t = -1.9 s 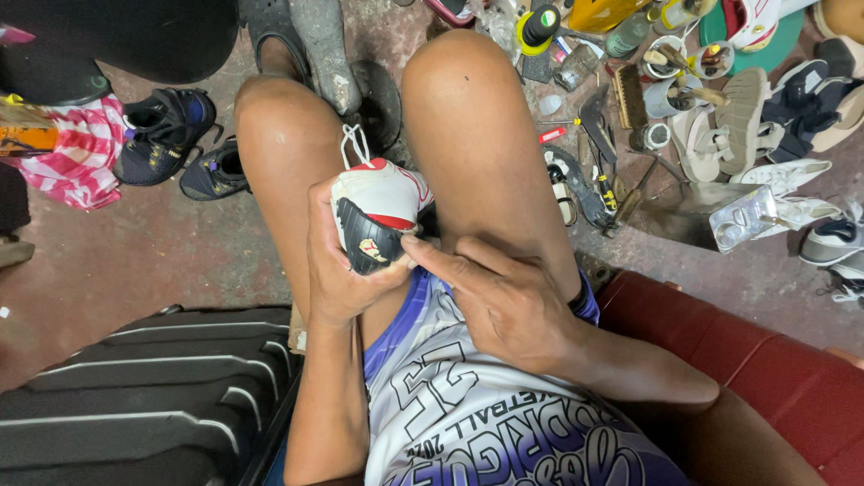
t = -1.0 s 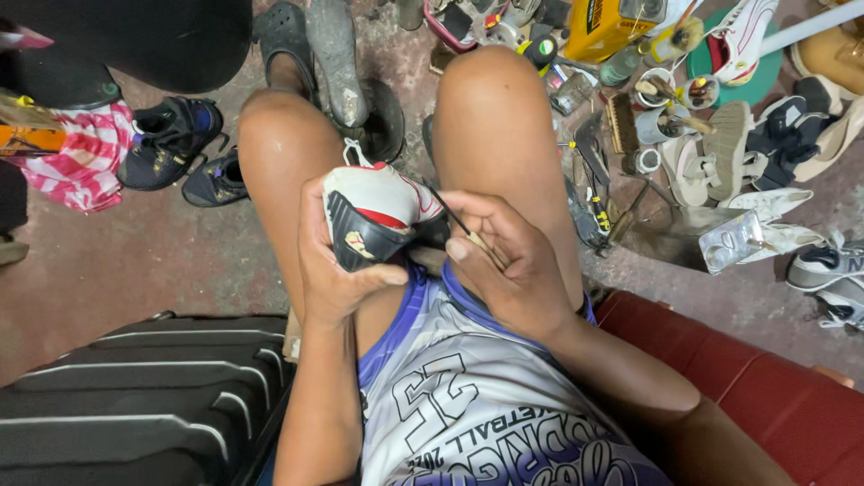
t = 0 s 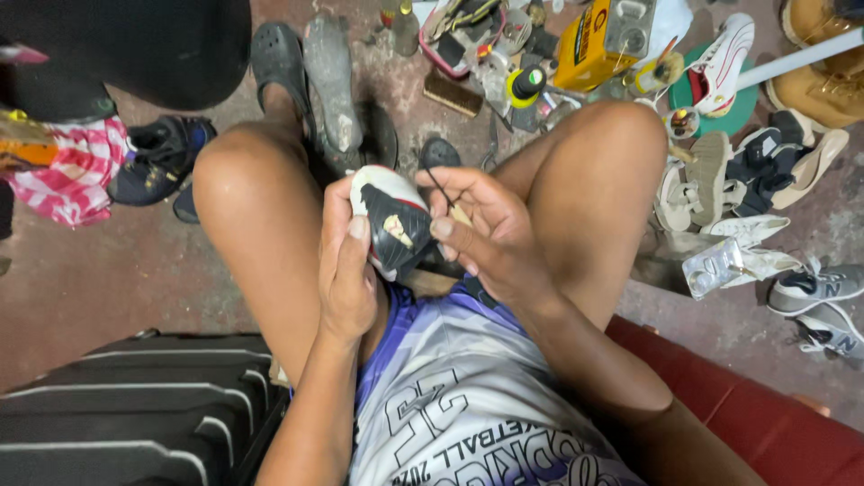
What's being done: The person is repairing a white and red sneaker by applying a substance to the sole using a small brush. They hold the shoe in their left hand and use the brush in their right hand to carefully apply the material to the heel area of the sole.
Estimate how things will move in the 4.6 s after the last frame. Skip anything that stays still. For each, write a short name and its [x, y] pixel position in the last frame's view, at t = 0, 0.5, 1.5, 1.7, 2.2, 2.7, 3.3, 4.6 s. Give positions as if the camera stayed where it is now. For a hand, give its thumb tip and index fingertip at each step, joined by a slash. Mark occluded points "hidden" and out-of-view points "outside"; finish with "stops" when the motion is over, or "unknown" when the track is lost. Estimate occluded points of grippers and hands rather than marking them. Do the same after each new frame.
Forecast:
white and red sneaker with black sole: [391, 223] [393, 196] [403, 189] [410, 196] [383, 193] stops
small thin tool with wooden handle: [452, 205] [447, 208] [454, 208] [454, 205] [460, 232] hidden hidden hidden
left hand: [360, 222]/[380, 181] [358, 202]/[377, 166] [381, 194]/[387, 161] [443, 243]/[399, 166] [407, 232]/[363, 161] [414, 234]/[365, 162] [416, 236]/[362, 167] [421, 236]/[377, 179]
right hand: [437, 226]/[428, 178] [433, 215]/[425, 186] [436, 221]/[438, 199] [441, 219]/[439, 199] [475, 243]/[454, 211] [454, 253]/[436, 216] [481, 235]/[468, 201] [454, 256]/[437, 220]

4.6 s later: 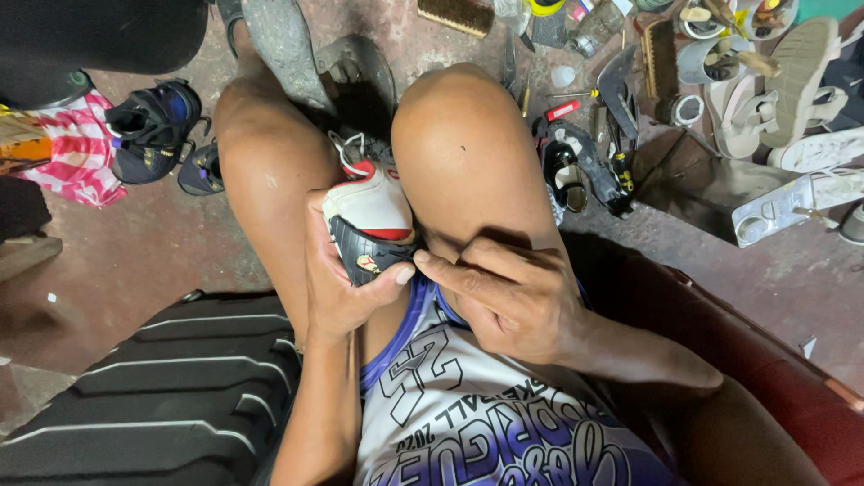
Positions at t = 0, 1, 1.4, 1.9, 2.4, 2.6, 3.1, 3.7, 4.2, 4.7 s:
white and red sneaker with black sole: [369, 223] [387, 229] [381, 231] [378, 230] [384, 226] [386, 227] [354, 223] [370, 214] [334, 190] [287, 183]
small thin tool with wooden handle: hidden hidden hidden hidden hidden hidden [523, 221] [463, 209] [481, 197] [391, 257]
left hand: [412, 268]/[361, 195] [437, 278]/[388, 205] [427, 279]/[376, 211] [424, 278]/[372, 207] [431, 267]/[378, 205] [437, 267]/[391, 205] [345, 287]/[334, 184] [242, 155]/[305, 149] [200, 164]/[259, 150] [215, 227]/[234, 201]
right hand: [452, 285]/[426, 258] [436, 277]/[394, 240] [482, 278]/[446, 251] [461, 294]/[429, 264] [460, 296]/[431, 261] [442, 279]/[406, 246] [514, 238]/[506, 184] [463, 238]/[451, 193] [480, 206]/[473, 221] [369, 210]/[370, 221]

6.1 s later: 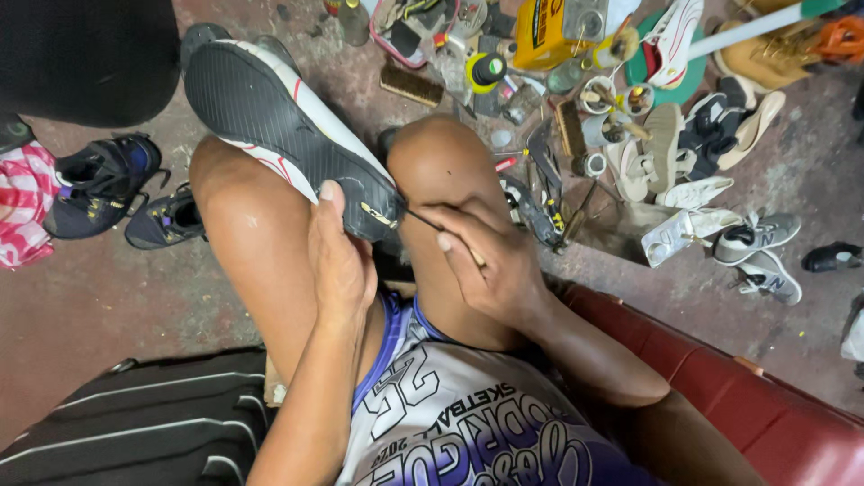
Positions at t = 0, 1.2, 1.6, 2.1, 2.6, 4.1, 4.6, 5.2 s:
white and red sneaker with black sole: [290, 135] [271, 127] [264, 126] [290, 135] [304, 143] [296, 139] [287, 143] [286, 152]
small thin tool with wooden handle: [448, 235] [438, 219] [426, 230] [440, 235] [422, 250] hidden hidden hidden
left hand: [325, 190]/[349, 175] [354, 225]/[328, 167] [339, 238]/[313, 172] [331, 212]/[338, 175] [311, 206]/[346, 181] [356, 251]/[350, 194] [360, 247]/[353, 196] [365, 243]/[351, 197]
right hand: [446, 238]/[431, 210] [419, 227]/[423, 195] [403, 250]/[404, 192] [434, 238]/[419, 198] [438, 261]/[418, 232] [446, 279]/[424, 241] [442, 277]/[419, 239] [436, 276]/[413, 235]

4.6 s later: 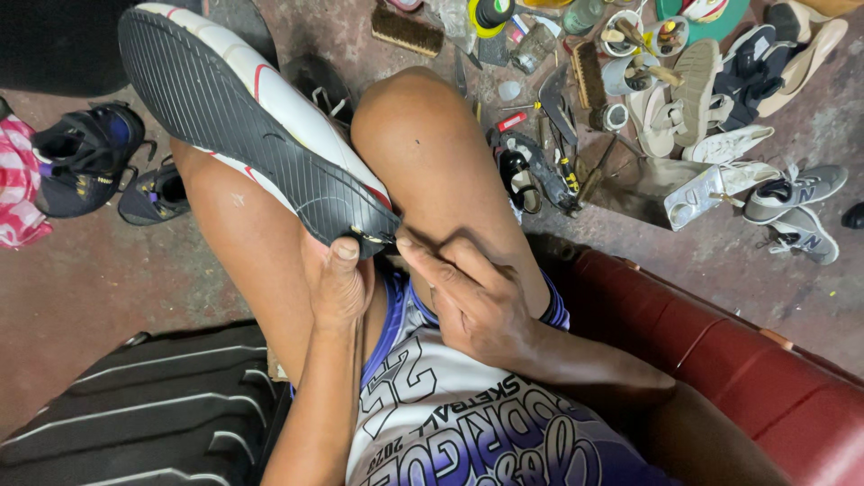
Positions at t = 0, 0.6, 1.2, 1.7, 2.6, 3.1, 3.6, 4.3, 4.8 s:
white and red sneaker with black sole: [257, 128] [257, 138] [272, 144] [279, 137] [281, 135] [272, 133] [270, 134] [268, 138] [262, 142]
left hand: [344, 248]/[339, 182] [350, 241]/[338, 182] [367, 275]/[352, 201] [350, 272]/[351, 198] [362, 266]/[354, 194] [376, 255]/[360, 196] stops
right hand: [437, 277]/[408, 239] [429, 277]/[401, 236] [442, 289]/[400, 257] [452, 287]/[408, 252] [445, 285]/[411, 244] [430, 287]/[409, 244] [427, 292]/[407, 246] [426, 293]/[404, 240] [423, 293]/[398, 241]

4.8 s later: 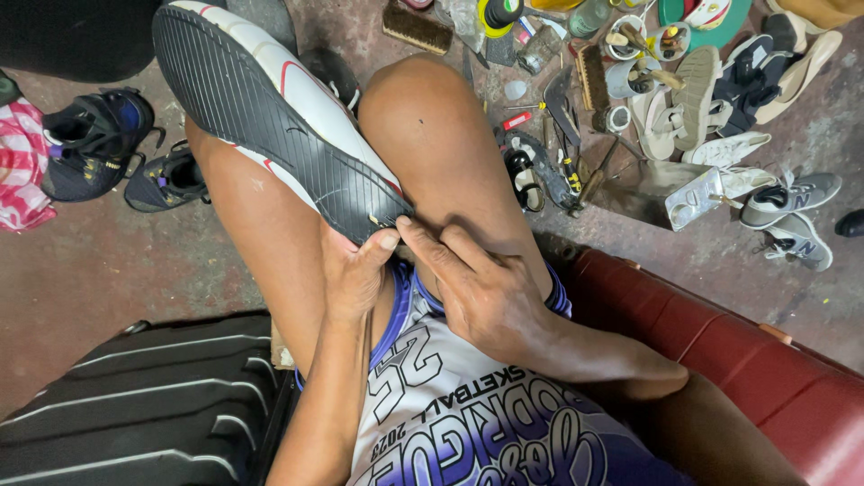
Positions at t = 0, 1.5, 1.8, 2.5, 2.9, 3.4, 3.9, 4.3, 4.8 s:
white and red sneaker with black sole: [277, 119] [275, 126] [274, 129] [324, 154] [314, 167] stops
left hand: [393, 234]/[374, 182] [395, 231]/[374, 180] [394, 234]/[373, 181] [400, 283]/[363, 203] [412, 277]/[358, 207] [404, 285]/[367, 217] [405, 277]/[338, 209] [404, 277]/[370, 218] [403, 277]/[365, 220]
right hand: [433, 274]/[411, 220] [435, 268]/[396, 212] [434, 266]/[392, 213] [462, 284]/[410, 255] [449, 295]/[400, 267] [434, 296]/[391, 267] [447, 290]/[389, 261] [450, 289]/[395, 261] [443, 289]/[392, 263]

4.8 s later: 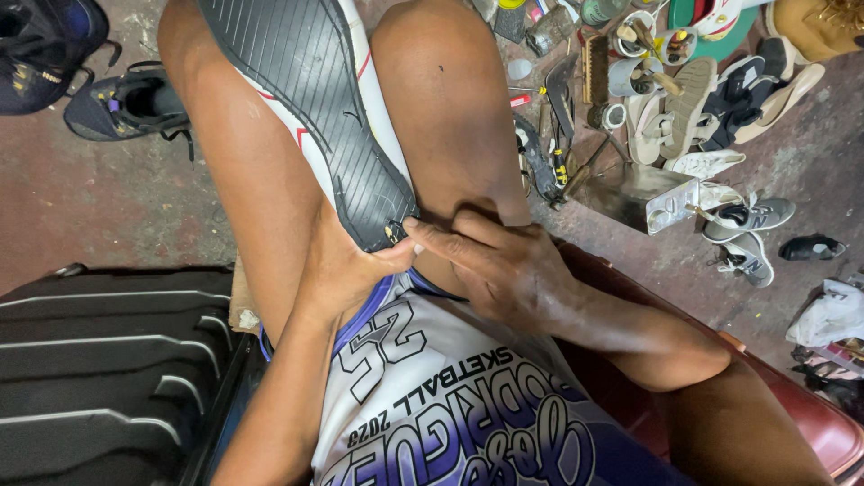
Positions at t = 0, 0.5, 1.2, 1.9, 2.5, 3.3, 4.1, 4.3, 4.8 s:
white and red sneaker with black sole: [325, 103] [324, 108] [336, 128] [350, 145] [352, 153] [341, 185] [328, 214] [327, 215] [341, 242]
left hand: [414, 242]/[378, 174] [417, 247]/[372, 168] [409, 281]/[361, 182] [396, 294]/[372, 208] [398, 302]/[385, 224] [374, 347]/[275, 217] [315, 333]/[246, 228] [307, 310]/[231, 251] [309, 313]/[237, 252]
right hand: [459, 257]/[414, 222] [460, 249]/[408, 222] [451, 268]/[403, 249] [443, 304]/[395, 260] [442, 265]/[381, 275] [416, 291]/[354, 296] [353, 319]/[286, 292] [349, 319]/[285, 293] [362, 329]/[299, 303]

